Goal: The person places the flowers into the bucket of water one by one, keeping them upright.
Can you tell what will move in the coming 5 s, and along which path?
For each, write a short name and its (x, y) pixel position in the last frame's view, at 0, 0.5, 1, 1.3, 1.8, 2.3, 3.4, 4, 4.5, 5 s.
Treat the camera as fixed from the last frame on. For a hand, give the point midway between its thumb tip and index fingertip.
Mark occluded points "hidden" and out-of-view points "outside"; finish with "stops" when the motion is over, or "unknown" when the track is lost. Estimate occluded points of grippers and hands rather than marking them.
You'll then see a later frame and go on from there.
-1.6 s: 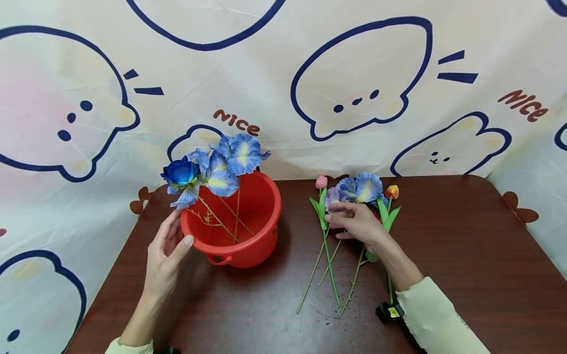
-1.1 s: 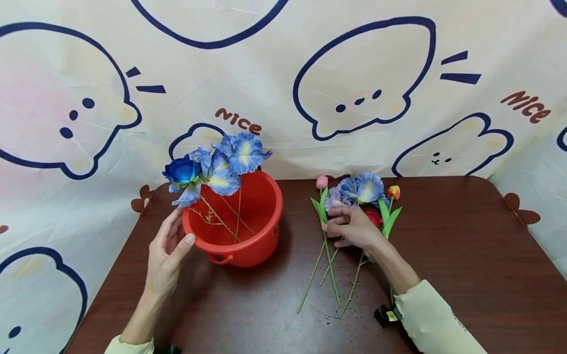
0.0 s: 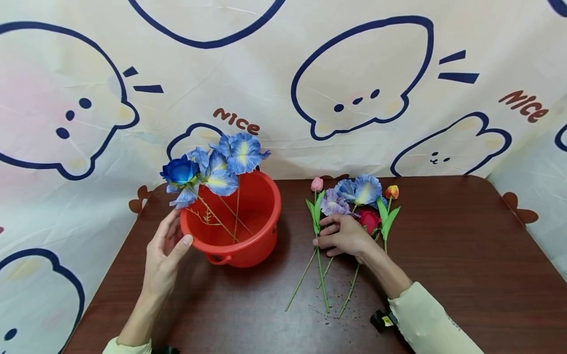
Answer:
pink tulip: (316, 229) (312, 231) (312, 232) (311, 232) (315, 222) (319, 210) (315, 165) (300, 146) (274, 132) (247, 126)
right hand: (310, 234) (307, 239) (308, 243) (305, 245) (309, 236) (313, 225) (308, 187) (291, 172) (266, 159) (239, 156)

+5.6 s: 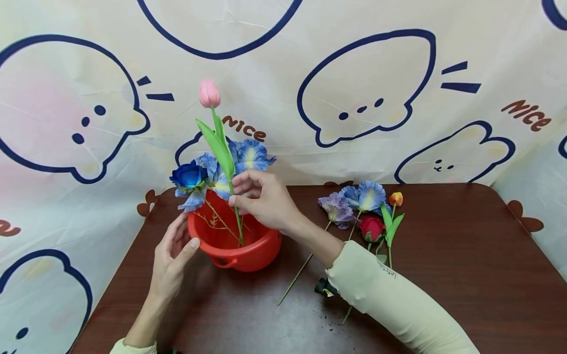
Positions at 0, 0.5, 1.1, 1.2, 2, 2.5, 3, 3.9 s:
pink tulip: (229, 171) (226, 178) (220, 188) (220, 189) (219, 194) (221, 200) stops
right hand: (224, 193) (222, 196) (219, 203) (219, 205) (220, 204) (260, 185) (334, 189) (386, 208)

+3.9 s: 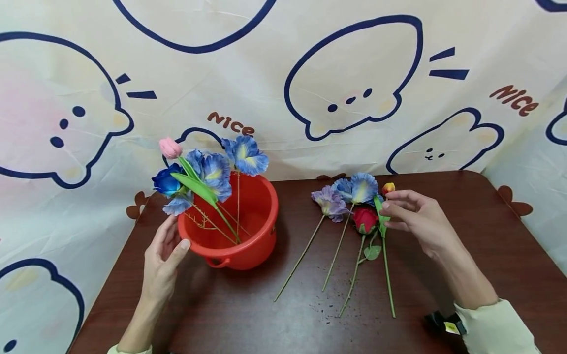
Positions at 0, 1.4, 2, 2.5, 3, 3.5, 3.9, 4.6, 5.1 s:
yellow-orange tulip: (383, 229) (383, 228) (384, 225) (391, 222) (405, 211) (398, 196) (384, 185) (351, 174) (316, 163)
right hand: (378, 200) (380, 227) (379, 229) (389, 226) (396, 210) (390, 197) (375, 188) (342, 177) (308, 165)

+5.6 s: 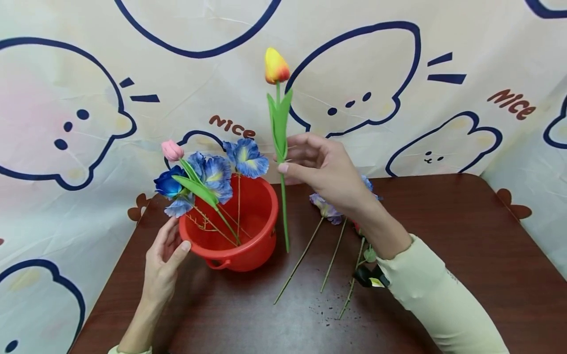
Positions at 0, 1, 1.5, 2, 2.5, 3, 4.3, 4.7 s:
yellow-orange tulip: (281, 152) (233, 141) (232, 169) (228, 178) (225, 187) (227, 188) (233, 194) (233, 194)
right hand: (275, 155) (227, 145) (227, 175) (224, 183) (220, 194) (222, 194) (308, 178) (328, 197)

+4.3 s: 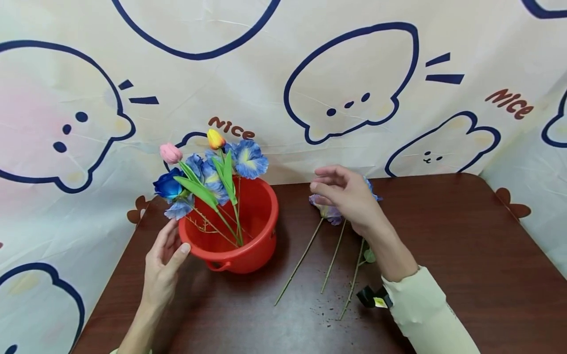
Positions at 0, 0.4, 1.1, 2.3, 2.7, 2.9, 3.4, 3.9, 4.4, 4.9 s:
purple iris: (326, 208) (326, 208) (326, 208) (326, 204) (327, 198) (329, 193) (331, 185) (345, 171) (348, 158) (356, 154)
blue iris: (369, 189) (369, 189) (369, 189) (353, 192) (353, 191) (353, 191) (347, 182) (329, 172) (339, 167) (367, 167)
right hand: (307, 179) (327, 197) (323, 215) (314, 222) (314, 219) (316, 215) (319, 207) (332, 195) (338, 186) (341, 185)

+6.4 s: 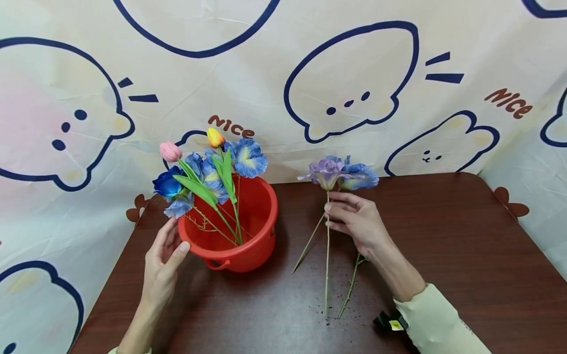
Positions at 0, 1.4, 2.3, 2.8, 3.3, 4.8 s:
purple iris: (327, 174) (298, 138) (246, 89) (220, 87) (207, 93) (185, 168)
blue iris: (356, 176) (330, 188) stops
right hand: (322, 201) (293, 171) (241, 130) (219, 128) (207, 129) (200, 195)

